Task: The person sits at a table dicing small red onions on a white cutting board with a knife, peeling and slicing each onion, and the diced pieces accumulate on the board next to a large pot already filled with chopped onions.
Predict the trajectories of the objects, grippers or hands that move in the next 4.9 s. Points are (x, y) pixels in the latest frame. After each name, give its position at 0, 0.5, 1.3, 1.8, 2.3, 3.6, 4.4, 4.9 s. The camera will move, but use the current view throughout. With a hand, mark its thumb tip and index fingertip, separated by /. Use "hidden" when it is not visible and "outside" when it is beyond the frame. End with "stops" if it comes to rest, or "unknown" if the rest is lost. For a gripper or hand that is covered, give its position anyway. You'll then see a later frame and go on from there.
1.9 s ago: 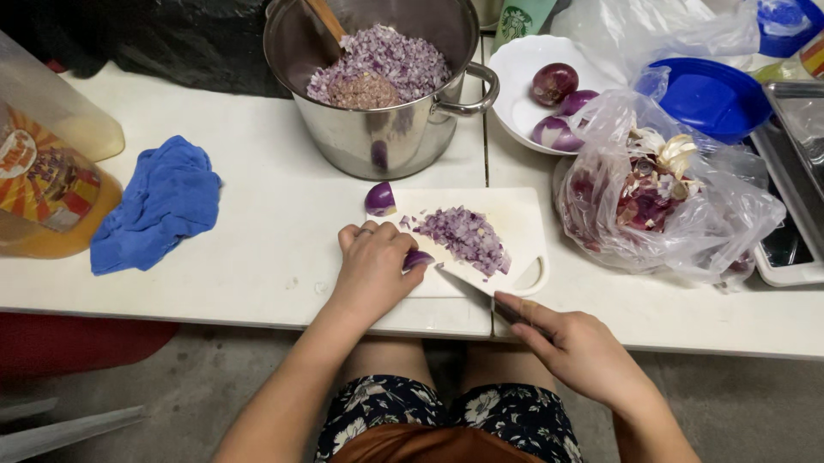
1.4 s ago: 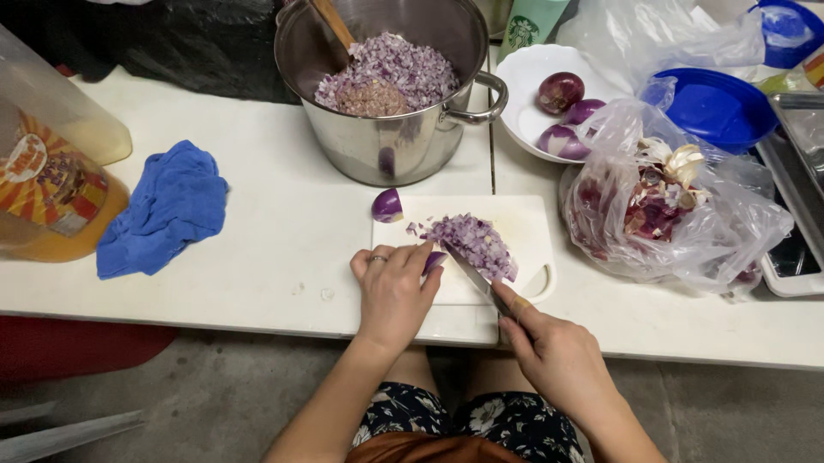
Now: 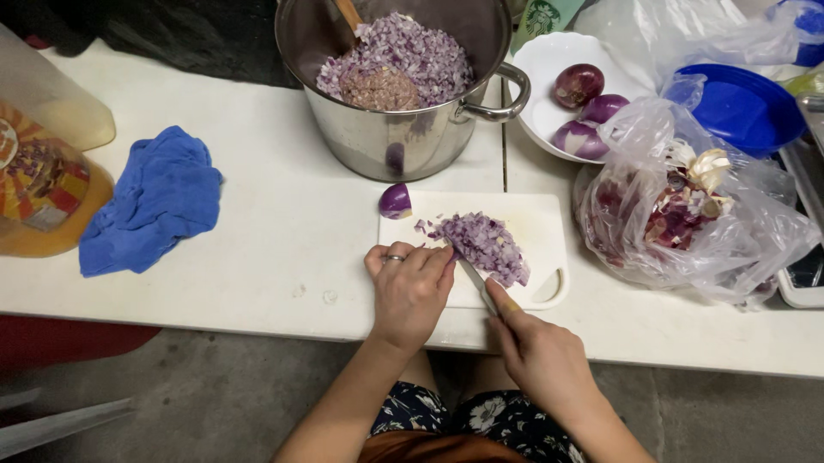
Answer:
left hand: (451, 264)/(448, 251) (453, 263)/(449, 249) (451, 262)/(446, 247) (451, 259)/(446, 246) (448, 265)/(445, 250) (445, 258)/(435, 237) (441, 256)/(436, 242) (440, 256)/(433, 245)
right hand: (494, 325)/(487, 280) (515, 335)/(506, 285) (515, 336)/(508, 285) (507, 326)/(498, 277) (495, 330)/(485, 281) (511, 319)/(504, 273) (483, 312)/(476, 271) (500, 322)/(490, 275)

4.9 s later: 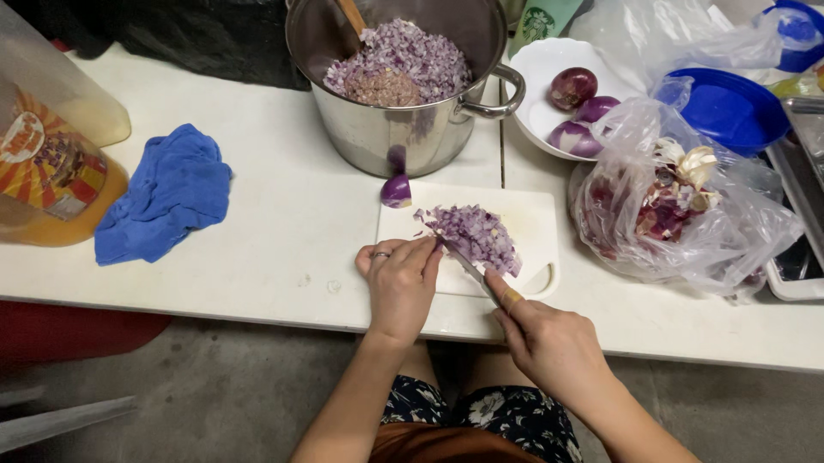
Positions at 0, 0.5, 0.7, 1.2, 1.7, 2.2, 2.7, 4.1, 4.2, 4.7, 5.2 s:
kitchen knife: (480, 280) (473, 279) (483, 275) (472, 279) (469, 281) (469, 277) (479, 269) (461, 280) (467, 282) (487, 279) (469, 287)
left hand: (440, 252)/(433, 242) (440, 255)/(438, 245) (441, 257)/(436, 243) (439, 258)/(437, 248) (437, 255)/(437, 246) (436, 251)/(434, 246) (435, 252)/(435, 250) (426, 252)/(425, 247) (426, 250)/(424, 247) (412, 238)/(424, 233) (413, 257)/(412, 251)
right hand: (498, 316)/(488, 270) (481, 305)/(475, 263) (501, 315)/(492, 267) (490, 324)/(482, 275) (481, 314)/(477, 273) (481, 313)/(476, 270) (496, 305)/(489, 259) (471, 313)/(464, 272) (487, 313)/(474, 271) (509, 307)/(502, 272) (494, 318)/(480, 273)

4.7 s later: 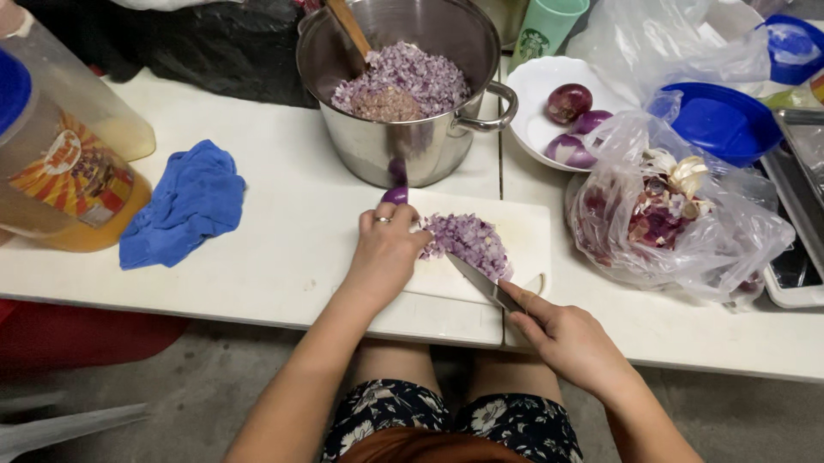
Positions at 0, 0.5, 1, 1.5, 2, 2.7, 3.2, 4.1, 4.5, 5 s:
kitchen knife: (489, 288) (471, 296) (456, 292) (451, 294) (487, 287) (461, 281) (464, 283) (478, 274) (506, 267) (521, 276)
left hand: (416, 248)/(428, 243) (417, 267)/(416, 260) (421, 266)/(420, 262) (417, 267)/(415, 264) (426, 255)/(428, 243) (426, 257)/(425, 252) (416, 232)/(415, 229) (398, 250)/(401, 241) (441, 264)/(466, 235) (438, 258)/(467, 228)
right hand: (511, 316)/(504, 282) (496, 326)/(482, 282) (470, 325)/(462, 285) (469, 327)/(458, 285) (506, 317)/(498, 278) (470, 309)/(466, 271) (481, 318)/(470, 277) (496, 304)/(488, 267) (516, 293)/(526, 264) (537, 305)/(552, 279)

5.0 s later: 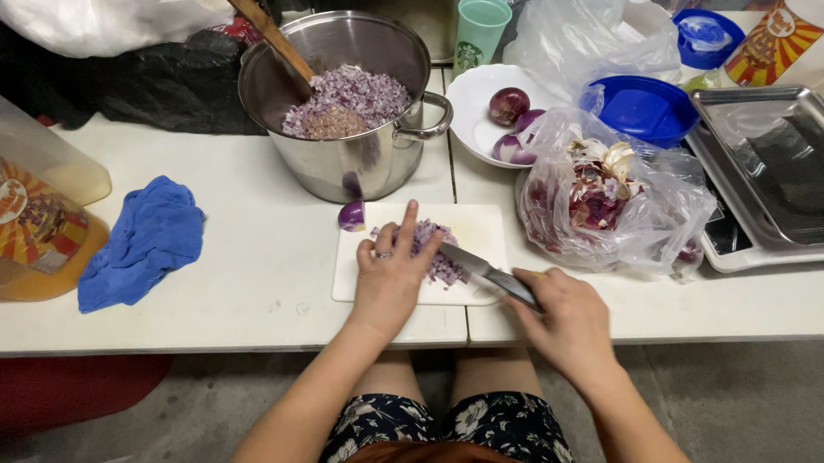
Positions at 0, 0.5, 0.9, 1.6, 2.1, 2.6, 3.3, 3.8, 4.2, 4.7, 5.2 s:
kitchen knife: (491, 274) (485, 277) (491, 272) (452, 303) (428, 277) (434, 286) (438, 279) (437, 290) (429, 292) (434, 289) (437, 302)
red onion wedge: (352, 216) (352, 216) (352, 216) (357, 216) (380, 261) (384, 261) (390, 260) (389, 262) (390, 260) stops
left hand: (411, 267)/(436, 234) (433, 288)/(467, 261) (424, 287)/(423, 229) (371, 230)/(357, 196) (395, 279)/(385, 255) (401, 287)/(394, 268) (401, 283)/(396, 264) (401, 284)/(394, 267) (399, 281)/(393, 266) (403, 282)/(396, 267) (386, 272)/(381, 258)
right hand: (509, 300)/(520, 272) (513, 292)/(495, 291) (513, 313)/(508, 287) (477, 331)/(467, 299) (452, 313)/(438, 271) (469, 325)/(440, 277) (470, 315)/(443, 270) (466, 326)/(440, 278) (445, 318)/(424, 274) (463, 323)/(437, 277) (461, 331)/(440, 288)

